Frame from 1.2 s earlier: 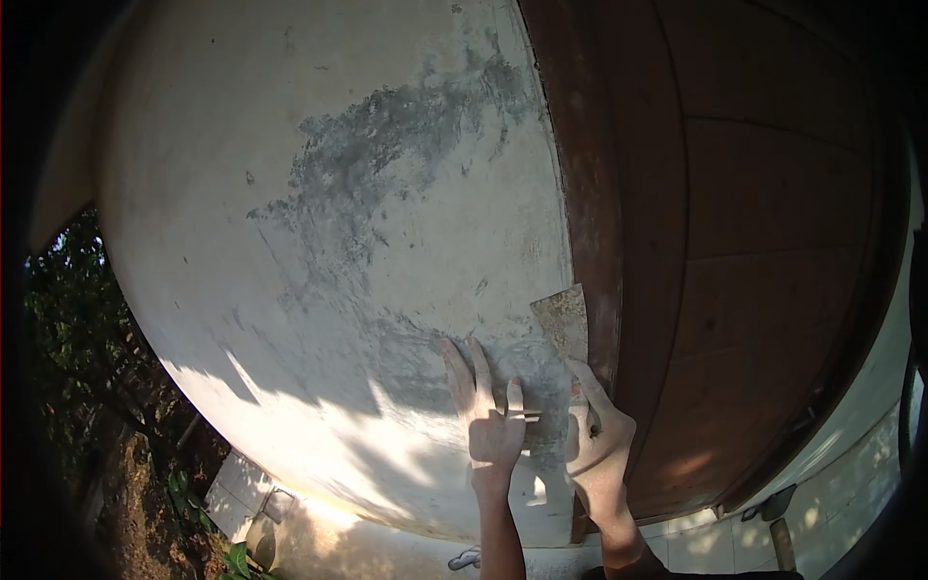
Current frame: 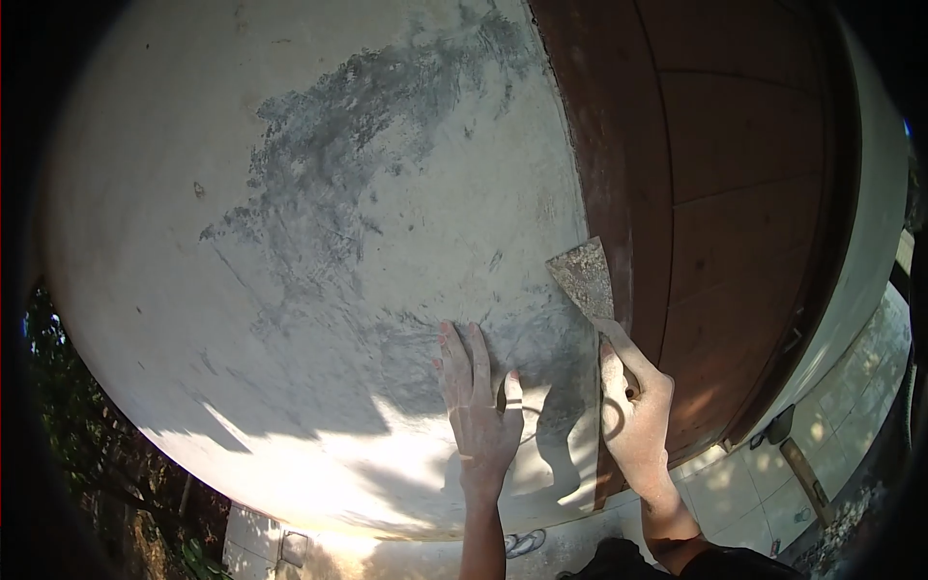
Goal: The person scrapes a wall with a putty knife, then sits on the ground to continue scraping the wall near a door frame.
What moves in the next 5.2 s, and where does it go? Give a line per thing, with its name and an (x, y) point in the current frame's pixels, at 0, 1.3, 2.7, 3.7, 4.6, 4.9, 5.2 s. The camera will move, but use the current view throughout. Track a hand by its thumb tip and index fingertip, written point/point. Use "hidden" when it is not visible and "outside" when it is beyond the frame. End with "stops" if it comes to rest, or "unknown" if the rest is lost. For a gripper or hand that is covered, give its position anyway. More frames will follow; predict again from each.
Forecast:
metal putty knife with wooden handle: (594, 304) (605, 296) (607, 283) (614, 301) (619, 322) (615, 311) (614, 305)
left hand: (513, 379)/(474, 325) (523, 353)/(469, 314) (460, 240)/(442, 188) unknown
right hand: (602, 356)/(597, 320) (612, 354)/(609, 316) (621, 327)/(617, 297) (627, 336)/(625, 309) (631, 361)/(627, 333) (628, 350)/(624, 322) (628, 346)/(623, 316)

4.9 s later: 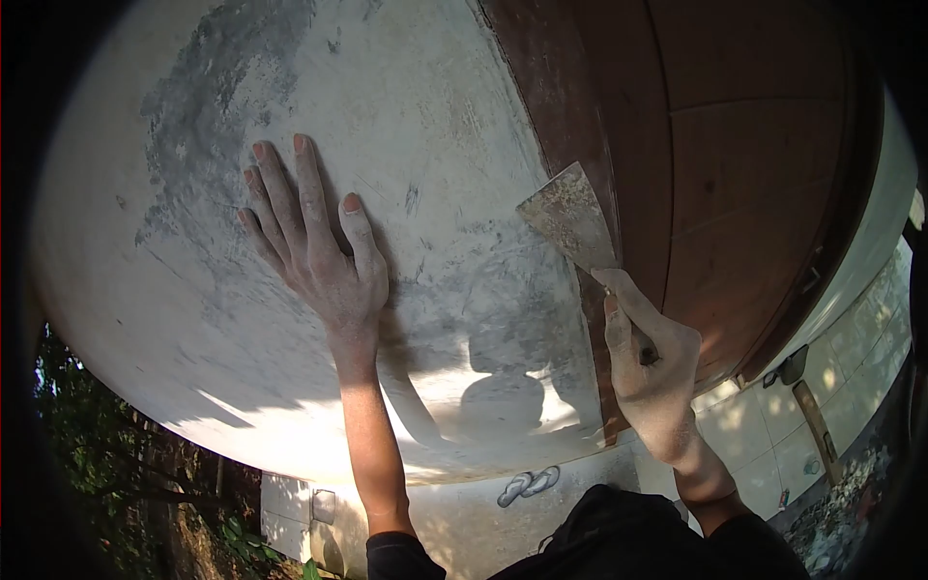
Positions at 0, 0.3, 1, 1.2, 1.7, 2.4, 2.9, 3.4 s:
metal putty knife with wooden handle: (590, 252) (584, 246) (578, 246) (572, 241) (535, 280) (529, 288) (519, 281) (521, 272)
right hand: (609, 308)/(604, 267) (606, 304)/(598, 262) (597, 309)/(590, 267) (591, 306)/(581, 262) (549, 336)/(558, 271) (546, 355)/(548, 282) (544, 351)/(537, 278) (546, 339)/(541, 268)

